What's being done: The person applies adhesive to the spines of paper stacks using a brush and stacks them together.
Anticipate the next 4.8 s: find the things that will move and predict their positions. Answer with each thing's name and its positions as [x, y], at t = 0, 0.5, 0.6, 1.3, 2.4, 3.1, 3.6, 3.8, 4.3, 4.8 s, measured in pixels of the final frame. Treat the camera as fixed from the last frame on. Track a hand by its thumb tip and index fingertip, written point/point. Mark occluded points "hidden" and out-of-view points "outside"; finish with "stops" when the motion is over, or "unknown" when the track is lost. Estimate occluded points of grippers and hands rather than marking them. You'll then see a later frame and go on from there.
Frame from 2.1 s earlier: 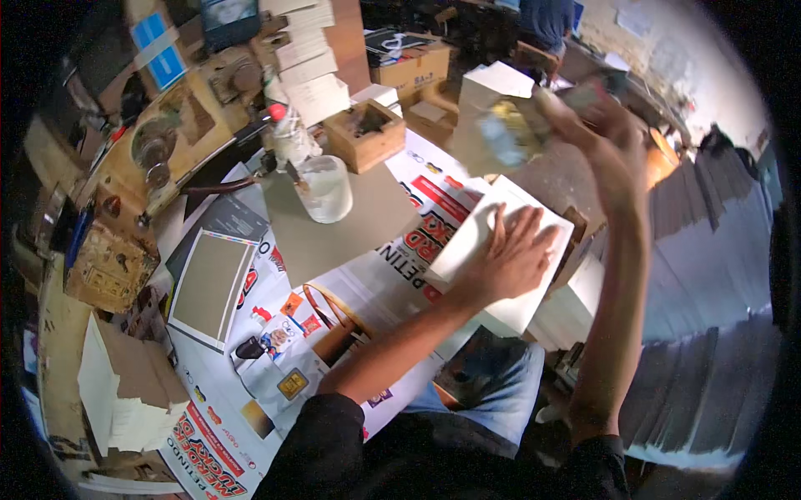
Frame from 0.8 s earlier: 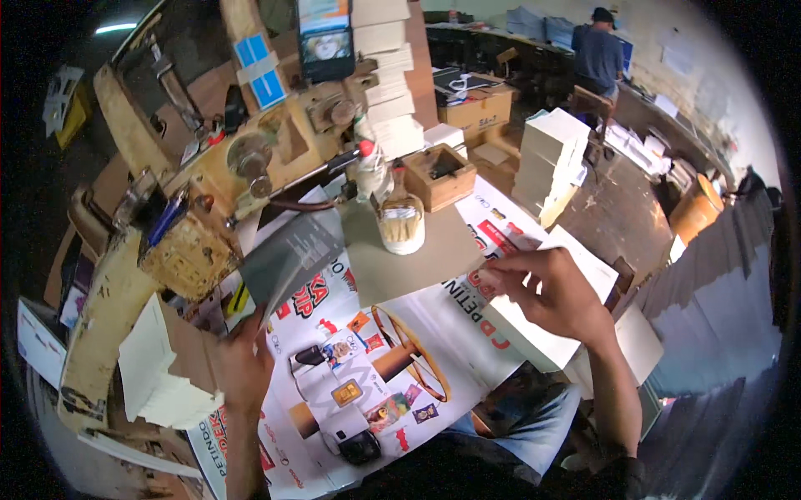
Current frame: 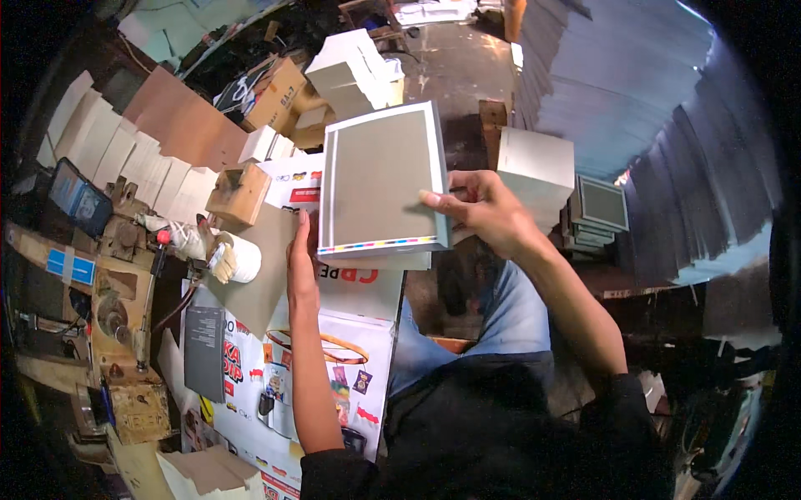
white-bordered cover board: [380, 181] [373, 193] [373, 194] [381, 192] [343, 208] [332, 333] [465, 292] [510, 278] [576, 242] [629, 184]
stack of folded paper: [382, 260] [382, 260] [382, 260] [403, 208] [350, 253] [316, 303] [456, 284] [497, 273] [560, 246] [617, 190]
left hand: [305, 214]/[316, 212] [341, 225]/[329, 214] [343, 225]/[332, 215] [341, 229]/[332, 227] [328, 308]/[301, 285] [300, 361]/[264, 344] [394, 313]/[355, 283] [438, 295]/[402, 264] [453, 224]/[419, 182] [380, 280]/[344, 233]
right hand: [425, 198]/[426, 204] [408, 212]/[438, 220] [411, 216]/[439, 222] [457, 246]/[440, 244] [437, 285]/[432, 219] [398, 315]/[376, 256] [500, 350]/[494, 296] [533, 340]/[534, 286] [569, 305]/[564, 293] [623, 213]/[620, 208]

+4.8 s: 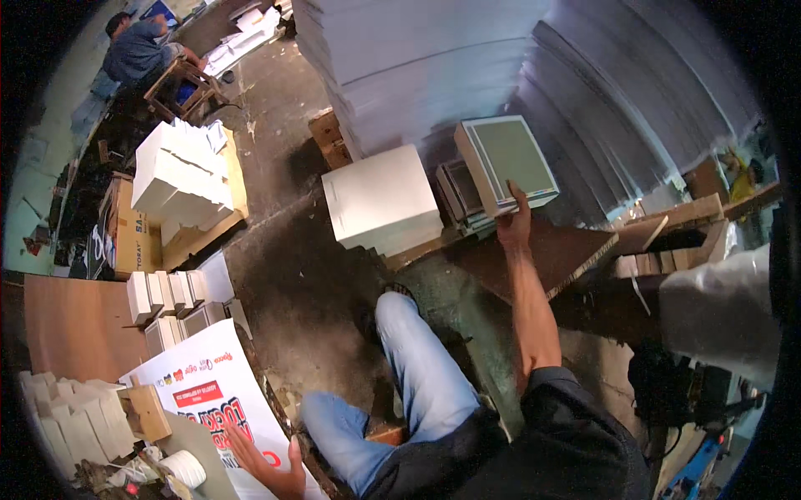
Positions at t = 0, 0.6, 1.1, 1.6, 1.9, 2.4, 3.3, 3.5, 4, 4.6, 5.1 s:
white-bordered cover board: [511, 162] [497, 169] [487, 177] stops
stack of folded paper: [498, 169] [490, 176] [487, 184] stops
dark grey printed cover: outside outside outside outside outside outside [247, 436] [246, 461] stops
left hand: [290, 441]/[234, 427] [297, 439]/[241, 421] [302, 431]/[243, 417] [238, 485]/[215, 494] outside outside outside outside outside outside outside
right hand: [516, 188]/[511, 181] [505, 197]/[501, 190] [535, 192]/[536, 193] outside outside outside [230, 435]/[208, 422] outside outside outside outside

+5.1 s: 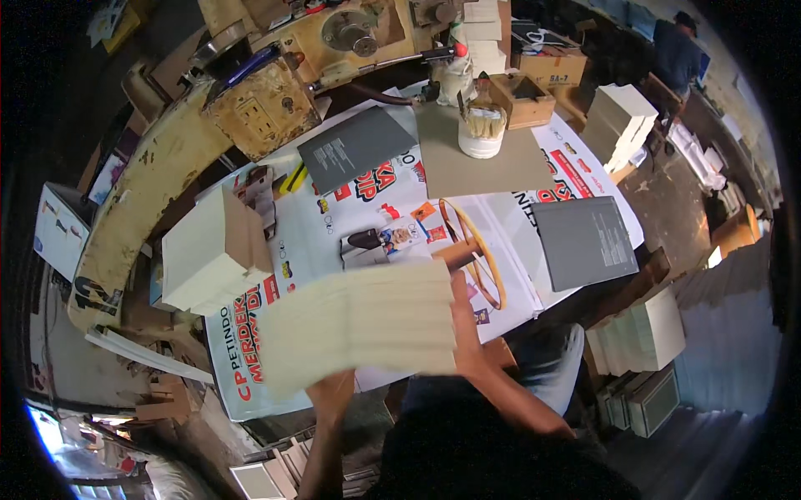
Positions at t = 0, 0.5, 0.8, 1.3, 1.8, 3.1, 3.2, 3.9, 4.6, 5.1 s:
stack of folded paper: [360, 325] [340, 332] [359, 332] [341, 323] [381, 313] [381, 326] [381, 326] [400, 325] [359, 316] [405, 307]
left hand: [350, 350]/[324, 325] [323, 338]/[315, 319] [324, 325]/[342, 306] [332, 330]/[322, 311] [375, 349]/[346, 311] [375, 350]/[368, 294] [375, 351]/[369, 295] [369, 354]/[337, 303] [378, 368]/[328, 285] [366, 342]/[292, 264]
right hand: [395, 343]/[426, 280] [416, 366]/[433, 315] [411, 389]/[435, 317] [423, 356]/[437, 268] [446, 339]/[448, 252] [454, 338]/[452, 283] [456, 338]/[455, 282] [457, 351]/[475, 258] [439, 349]/[434, 281] [568, 253]/[575, 216]

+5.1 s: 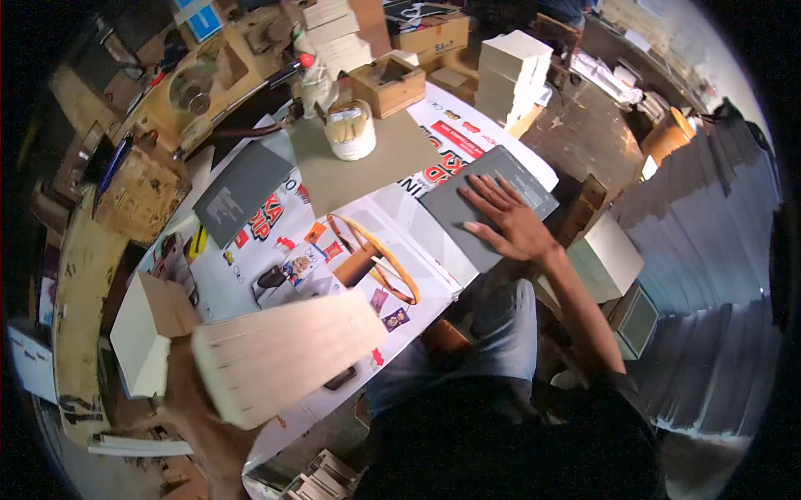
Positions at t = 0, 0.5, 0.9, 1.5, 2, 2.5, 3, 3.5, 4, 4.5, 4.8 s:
stack of folded paper: [288, 355] [320, 331] [325, 335] [329, 341] [330, 340] [322, 341] [382, 329] [357, 338] [358, 341] [362, 338] [325, 356]
right hand: [473, 225]/[469, 185] [396, 320]/[364, 243] [411, 349]/[409, 323] [419, 336]/[394, 303] [413, 345]/[407, 320] [353, 392]/[325, 355] [357, 431]/[318, 393] [391, 348]/[365, 273] [396, 350]/[356, 291] [358, 353]/[268, 277] [366, 354]/[295, 307]

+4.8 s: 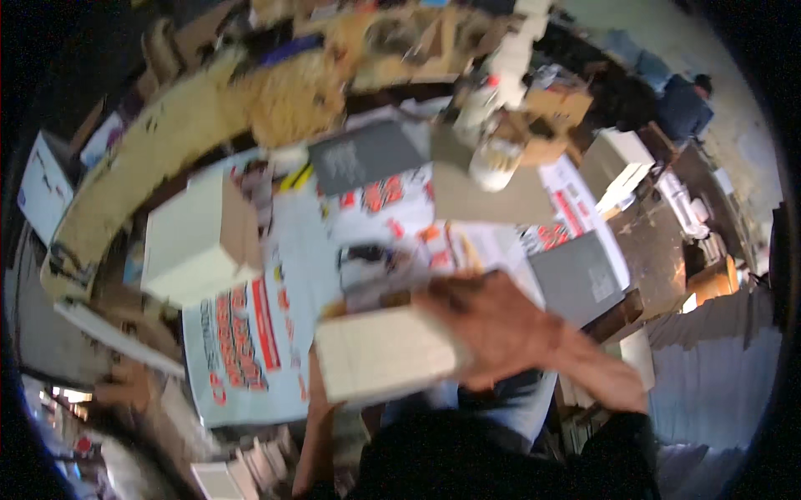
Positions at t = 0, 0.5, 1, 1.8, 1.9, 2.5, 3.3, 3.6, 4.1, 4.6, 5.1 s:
stack of folded paper: [394, 351] [398, 337] [401, 348] [415, 399] [409, 398] [411, 344] [389, 349] [497, 298] [576, 265] [574, 265] [584, 270]
left hand: [362, 354]/[334, 319] [373, 359]/[352, 321] [389, 393]/[362, 337] [377, 439]/[370, 425] [366, 434]/[358, 410] [358, 379]/[347, 349] [348, 393]/[335, 369] [470, 378]/[447, 349] [565, 295]/[541, 303] [540, 273]/[507, 280] [540, 258]/[522, 256]
right hand: [450, 364]/[417, 296] [447, 358]/[465, 288] [437, 393]/[458, 323] [514, 405]/[476, 386] [488, 420]/[468, 385] [468, 347]/[469, 308] [472, 360]/[475, 304] [566, 339]/[570, 284] [613, 271]/[608, 268] [617, 272]/[608, 262] [603, 304]/[594, 312]

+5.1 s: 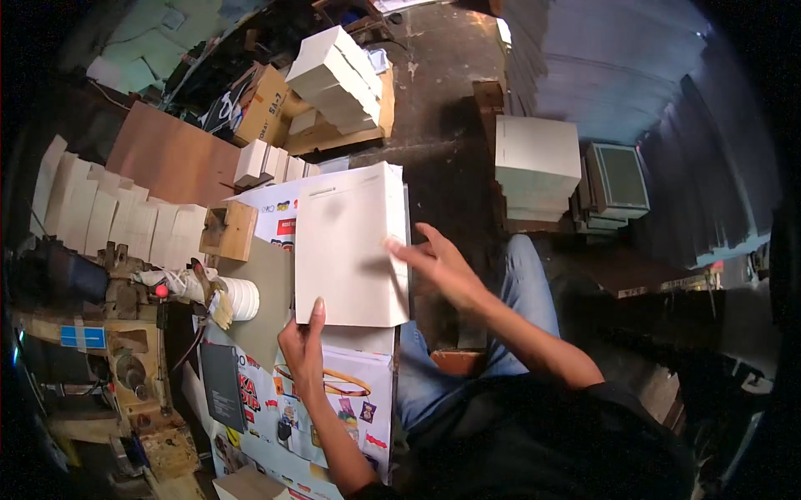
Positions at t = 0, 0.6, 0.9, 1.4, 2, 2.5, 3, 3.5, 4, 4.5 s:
wide glue brush: [214, 302] [214, 302] [214, 302] [197, 277] [207, 286] [211, 294] [236, 273] [505, 225] [442, 279] [442, 215]
stack of folded paper: [350, 247] [378, 252] [379, 261] stops
left hand: [317, 304]/[318, 309] [322, 313]/[305, 313] [250, 301]/[210, 323] [257, 289]/[220, 307] [257, 290]/[220, 306] [259, 288]/[222, 304] [263, 286]/[225, 303] [304, 263]/[276, 243] [395, 229]/[403, 194] [390, 233]/[397, 197]
right hand: [390, 246]/[426, 219] [417, 262]/[461, 201] [237, 274]/[237, 249] [179, 276]/[186, 255] [213, 275]/[207, 266] [218, 270]/[214, 256] [232, 238]/[242, 223] [534, 227]/[537, 203] [467, 274]/[474, 261] [465, 235]/[475, 215]

